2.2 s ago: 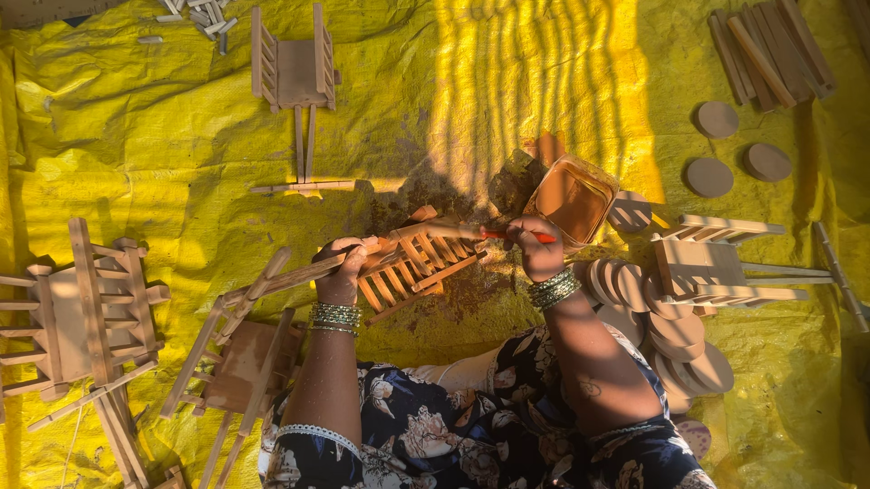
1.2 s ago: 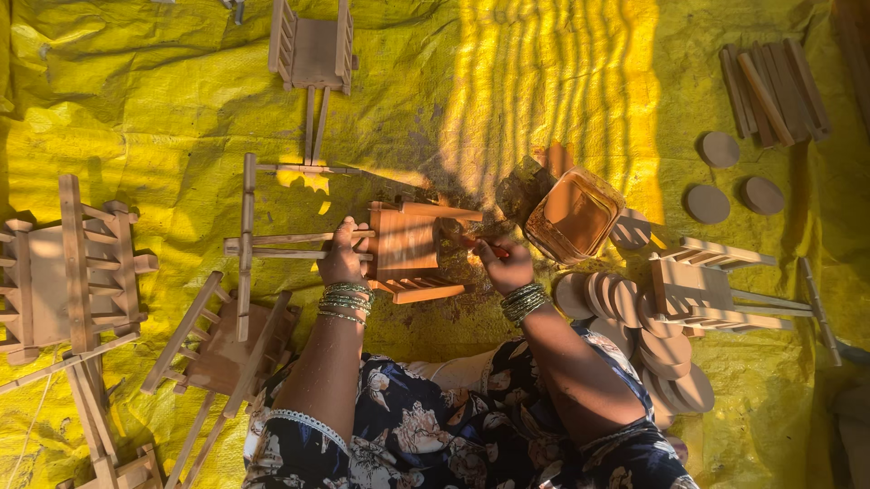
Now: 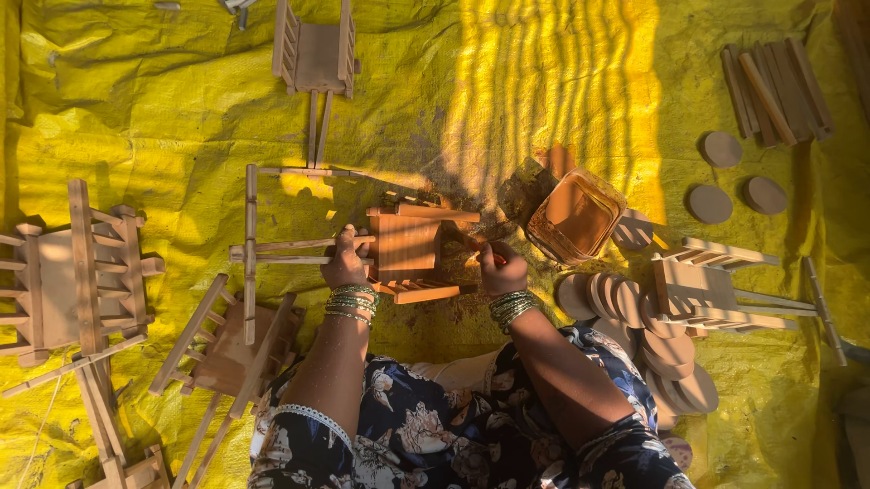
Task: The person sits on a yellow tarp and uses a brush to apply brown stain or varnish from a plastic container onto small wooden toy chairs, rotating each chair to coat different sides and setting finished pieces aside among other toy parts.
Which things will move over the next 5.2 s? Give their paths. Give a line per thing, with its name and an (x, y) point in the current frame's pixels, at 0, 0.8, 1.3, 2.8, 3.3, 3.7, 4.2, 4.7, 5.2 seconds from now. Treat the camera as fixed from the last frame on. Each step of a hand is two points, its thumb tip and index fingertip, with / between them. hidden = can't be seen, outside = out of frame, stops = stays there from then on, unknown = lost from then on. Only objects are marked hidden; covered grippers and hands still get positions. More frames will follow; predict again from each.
stained wooden toy cart: (402, 250) (406, 240) (406, 245) (405, 247) (405, 247) (399, 232) (380, 224) stops
red-handled paintbrush: (483, 250) (424, 267) (442, 279) (483, 254) (475, 262) (491, 245) (463, 271) stops
left hand: (346, 226)/(347, 227) (356, 226)/(362, 230) (352, 227)/(354, 229) (353, 225)/(357, 227) (352, 224)/(357, 225) (332, 224)/(351, 222) (297, 234)/(316, 230) (293, 231)/(314, 225) (287, 235)/(304, 229)
right hand: (482, 245)/(480, 246) (443, 276)/(436, 267) (455, 278)/(452, 280) (485, 247)/(488, 249) (476, 250)/(471, 253) (517, 248)/(508, 253) (471, 275)/(470, 271) stops

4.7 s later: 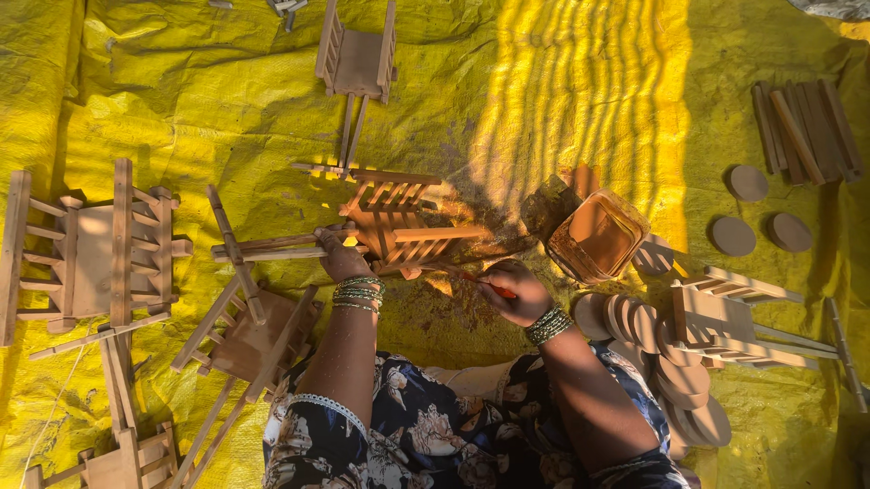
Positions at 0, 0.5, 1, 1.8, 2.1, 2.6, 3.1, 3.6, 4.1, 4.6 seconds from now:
stained wooden toy cart: (397, 230) (394, 227) (401, 219) (415, 230) stops
red-handled paintbrush: (478, 283) (475, 282) (515, 243) (493, 267) (460, 281) (483, 274) (503, 271) (466, 288) (488, 276) (485, 287)
left hand: (315, 227)/(335, 223) (308, 231)/(325, 227) (330, 225)/(336, 238) (342, 223)/(348, 234) (372, 222)/(349, 217) (371, 222)/(345, 219) (369, 224)/(349, 223) (365, 230)/(351, 229) (364, 222)/(350, 223) (357, 219)/(354, 213)
right hand: (480, 290)/(479, 284) (483, 290)/(482, 285) (525, 249)/(523, 244) (500, 271)/(500, 269) (481, 285)/(477, 288) (487, 279)/(487, 279) (505, 265)/(501, 267) (481, 295)/(480, 294) (492, 278)/(488, 274) (485, 291)/(480, 283)

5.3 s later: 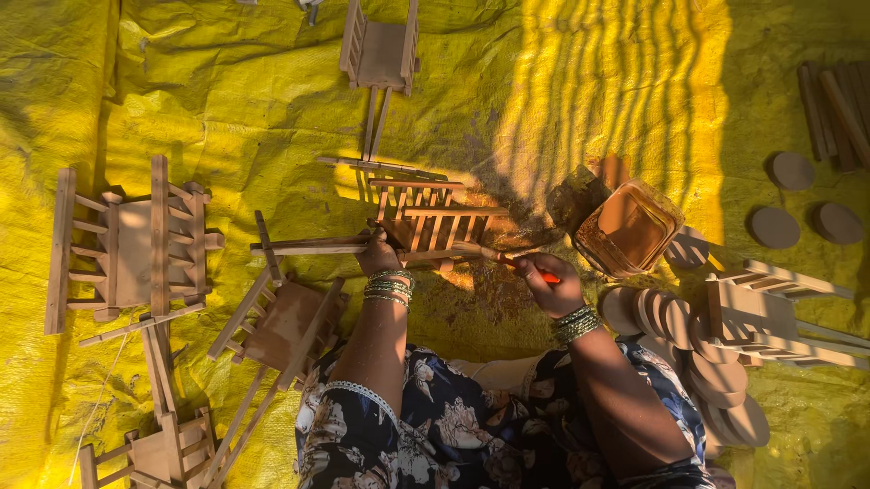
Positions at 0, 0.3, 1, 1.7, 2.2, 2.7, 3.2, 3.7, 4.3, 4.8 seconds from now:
stained wooden toy cart: (428, 228) (424, 216) (426, 210) (415, 231) (421, 240) (423, 239) (426, 235) (437, 235) (427, 237) (426, 236)
red-handled paintbrush: (506, 261) (539, 246) (510, 249) (462, 289) (631, 241) (632, 243) (663, 239) (562, 236) (485, 259) (489, 283)
left hand: (377, 227)/(366, 228) (374, 220)/(371, 226) (412, 211)/(379, 206) (368, 204)/(370, 220) (363, 205)/(365, 218) (380, 207)/(368, 213) (390, 212)/(369, 217) (405, 211)/(385, 213) (399, 213)/(381, 217) (396, 213)/(378, 217)
right hand: (526, 265)/(521, 261) (543, 254)/(543, 256) (519, 264)/(518, 251) (466, 305)/(464, 291) (629, 240)/(630, 236) (638, 242)/(639, 239) (697, 244)/(681, 240) (612, 241)/(606, 237) (502, 276)/(493, 264) (511, 294)/(503, 286)

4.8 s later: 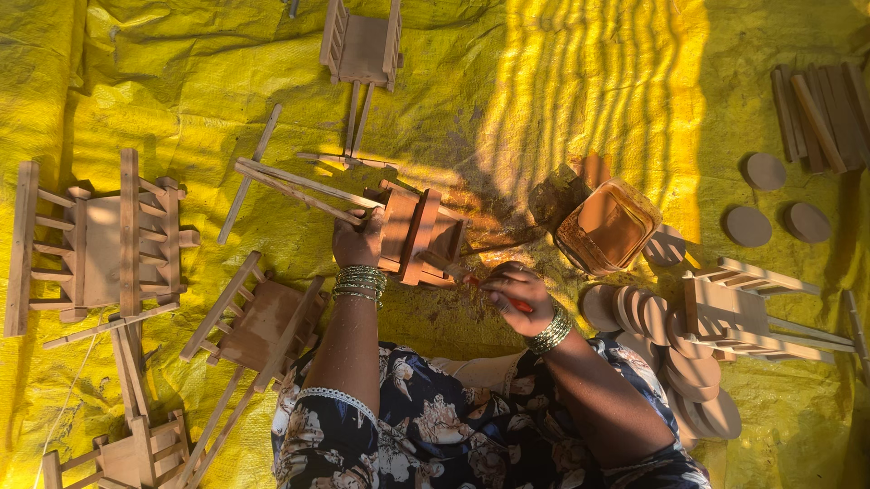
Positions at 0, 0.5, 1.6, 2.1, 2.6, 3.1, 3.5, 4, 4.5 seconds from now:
stained wooden toy cart: (411, 234) (411, 234) (420, 231) (420, 232) (439, 227) (458, 245) (449, 237) (447, 248) (452, 232)
red-handled paintbrush: (473, 281) (483, 257) (482, 291) (504, 267) (460, 288) (490, 261) (635, 240) (645, 242) (629, 245)
left hand: (380, 211)/(361, 215) (380, 212)/(362, 215) (397, 213)/(369, 208) (386, 209)/(374, 207) (414, 211)/(405, 204) (449, 234)/(426, 204) (434, 253)/(412, 213) (418, 249)/(412, 219) (431, 221)/(416, 204)
right hand: (494, 292)/(486, 284) (490, 268)/(485, 252) (495, 297)/(487, 287) (517, 281)/(508, 272) (472, 304)/(467, 289) (502, 278)/(498, 260) (635, 244)/(636, 242) (649, 239)/(646, 237) (629, 242)/(627, 248)

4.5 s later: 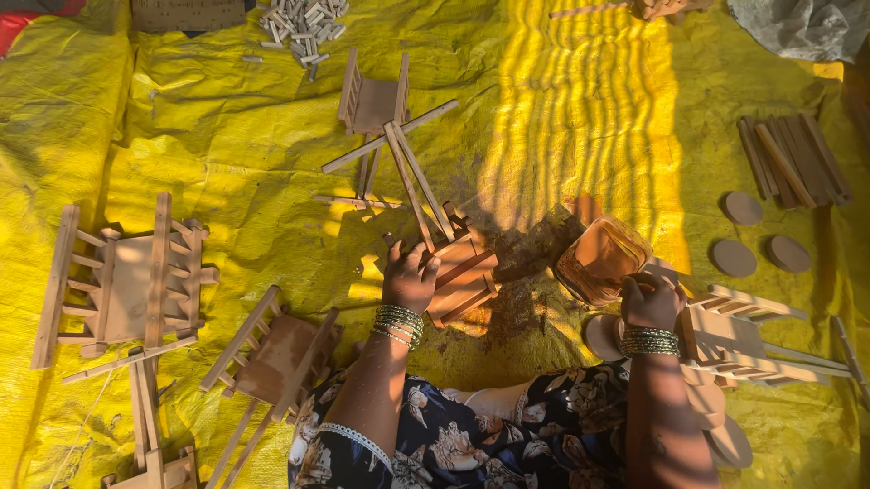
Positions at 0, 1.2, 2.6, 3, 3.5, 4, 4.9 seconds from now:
stained wooden toy cart: (457, 269) (464, 268) (474, 277) (476, 277) stops
red-handled paintbrush: (625, 280) (631, 282) (476, 218) (491, 222) (494, 248) (497, 283) (490, 264)
left hand: (436, 259)/(421, 243) (449, 263)/(435, 246) (452, 276)/(445, 266) (460, 273)/(454, 254) (452, 271)/(436, 239) (462, 280)/(454, 247) (466, 274)/(451, 234)
right hand: (625, 277)/(624, 282) (658, 283)/(650, 277) (488, 239)/(481, 222) (505, 248)/(499, 231) (503, 277)/(499, 261) (504, 307)/(504, 288) (497, 306)/(495, 279)

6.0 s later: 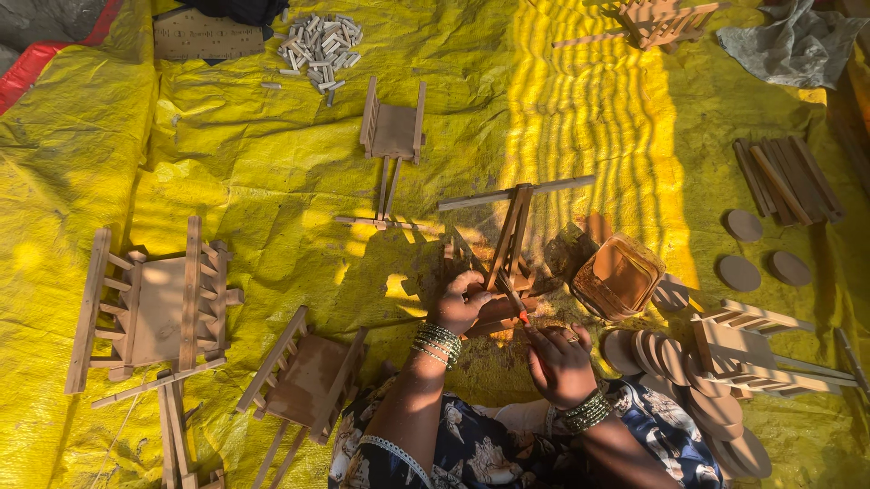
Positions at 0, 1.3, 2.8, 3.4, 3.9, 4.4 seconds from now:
red-handled paintbrush: (522, 314) (533, 291) (542, 318) (519, 327) (495, 331) (536, 306)
left hand: (489, 295)/(482, 279) (480, 291)/(473, 272) (477, 297)/(473, 277) (473, 297)/(473, 275) (458, 273)/(446, 263) (454, 274)/(445, 271)
right hand: (530, 352)/(527, 325) (549, 320)/(544, 305) (550, 329)/(545, 319) (535, 338)/(526, 327) (500, 351)/(498, 338) (540, 334)/(538, 319)

